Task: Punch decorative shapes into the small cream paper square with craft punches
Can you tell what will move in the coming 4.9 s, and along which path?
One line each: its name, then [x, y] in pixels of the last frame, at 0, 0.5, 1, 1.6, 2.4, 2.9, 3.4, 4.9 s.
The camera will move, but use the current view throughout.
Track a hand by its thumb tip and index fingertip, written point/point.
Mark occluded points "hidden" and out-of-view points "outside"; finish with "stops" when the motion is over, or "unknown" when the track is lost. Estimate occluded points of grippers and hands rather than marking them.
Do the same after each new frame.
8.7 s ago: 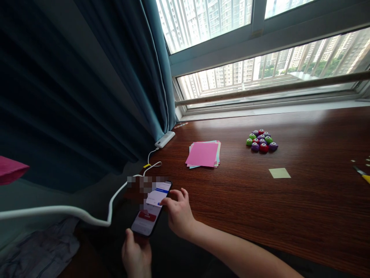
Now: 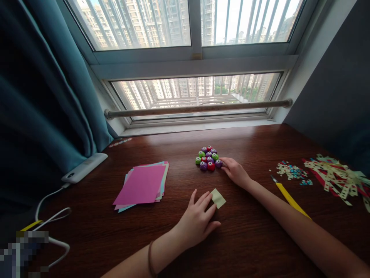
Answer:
purple craft punch: [219, 164] [219, 170] [217, 190] stops
left hand: [219, 223]/[219, 208] [212, 206]/[213, 195] [209, 203]/[212, 196] [209, 203]/[213, 194] [209, 204]/[212, 193] [209, 203]/[214, 193] [206, 202]/[209, 183] [209, 203]/[206, 182]
right hand: [224, 166]/[218, 158] [221, 173]/[218, 168] [219, 194]/[217, 188] [220, 194]/[217, 188] [218, 195]/[215, 188] [221, 192]/[216, 187] stops

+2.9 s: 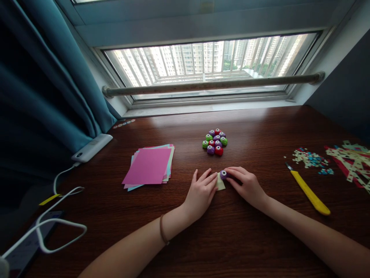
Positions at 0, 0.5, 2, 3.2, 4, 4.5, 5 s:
left hand: [217, 187]/[222, 178] [214, 186]/[217, 168] [216, 187]/[213, 166] [217, 187]/[214, 167] [219, 186]/[216, 167] [223, 187]/[227, 171] [223, 187]/[224, 176]
right hand: [230, 178]/[224, 172] [228, 178]/[223, 172] [228, 178]/[223, 172] [229, 178]/[224, 172] [229, 177]/[227, 167] [230, 161]/[225, 156] [211, 152]/[214, 144]

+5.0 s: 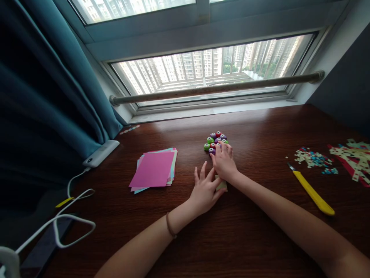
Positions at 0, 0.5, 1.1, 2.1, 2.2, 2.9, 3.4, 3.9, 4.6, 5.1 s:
purple craft punch: hidden hidden hidden [229, 172] [231, 167] [250, 148] stops
left hand: [225, 189]/[225, 177] [225, 188]/[226, 178] [224, 189]/[226, 177] [220, 187]/[223, 175] [220, 187]/[223, 175] [218, 188]/[222, 176] [216, 185]/[216, 171] [222, 190]/[218, 172] [222, 185]/[220, 187] [223, 188]/[220, 187]
right hand: [212, 154]/[215, 146] [212, 155]/[214, 145] [211, 154]/[213, 145] [231, 175]/[227, 162] [233, 171]/[231, 159] [249, 151]/[253, 144] [228, 174]/[229, 166] [224, 183]/[224, 170] [224, 183]/[225, 172] [224, 185]/[226, 173]

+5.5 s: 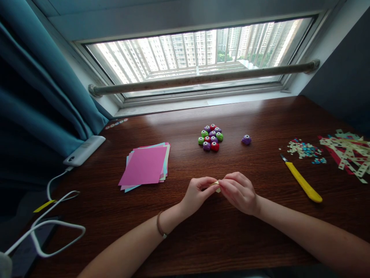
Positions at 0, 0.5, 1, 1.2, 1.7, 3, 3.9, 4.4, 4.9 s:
small cream paper square: [217, 186] [217, 186] [219, 185] [219, 186] [217, 186] [215, 178] [213, 177] [213, 176] [210, 178]
left hand: [219, 187]/[220, 185] [215, 182]/[218, 183] [215, 186]/[218, 186] [216, 188]/[219, 189] [214, 187]/[216, 186] [217, 185]/[219, 187] [216, 187]/[217, 188] [215, 185]/[216, 191] [211, 181]/[214, 190]
right hand: [223, 190]/[218, 185] [223, 185]/[218, 177] [220, 187]/[218, 175] [221, 186]/[219, 173] [222, 187]/[220, 174] [222, 186]/[225, 170] [222, 187]/[226, 173] [223, 188]/[224, 176] [223, 193]/[219, 186]

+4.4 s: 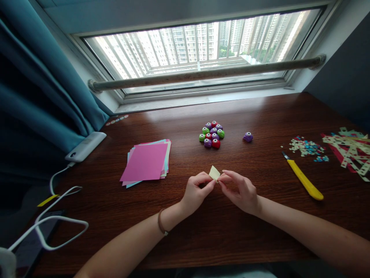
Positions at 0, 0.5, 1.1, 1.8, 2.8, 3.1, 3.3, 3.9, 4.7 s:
small cream paper square: [214, 173] [211, 175] [209, 176] [206, 173] [206, 171] [209, 176] [214, 184] [217, 191] [219, 187]
left hand: [216, 181]/[217, 187] [212, 178]/[215, 187] [216, 181]/[218, 182] [211, 173]/[216, 180] [213, 176]/[212, 172] [216, 180]/[213, 181] [214, 181]/[215, 181] [211, 186]/[221, 184] [216, 193]/[219, 196]
right hand: [224, 185]/[225, 173] [223, 190]/[221, 183] [223, 193]/[217, 190] [227, 172]/[230, 157] [324, 142]/[323, 138] [319, 143]/[322, 138] [318, 143]/[319, 139] [311, 144]/[312, 141] [303, 142]/[303, 140]

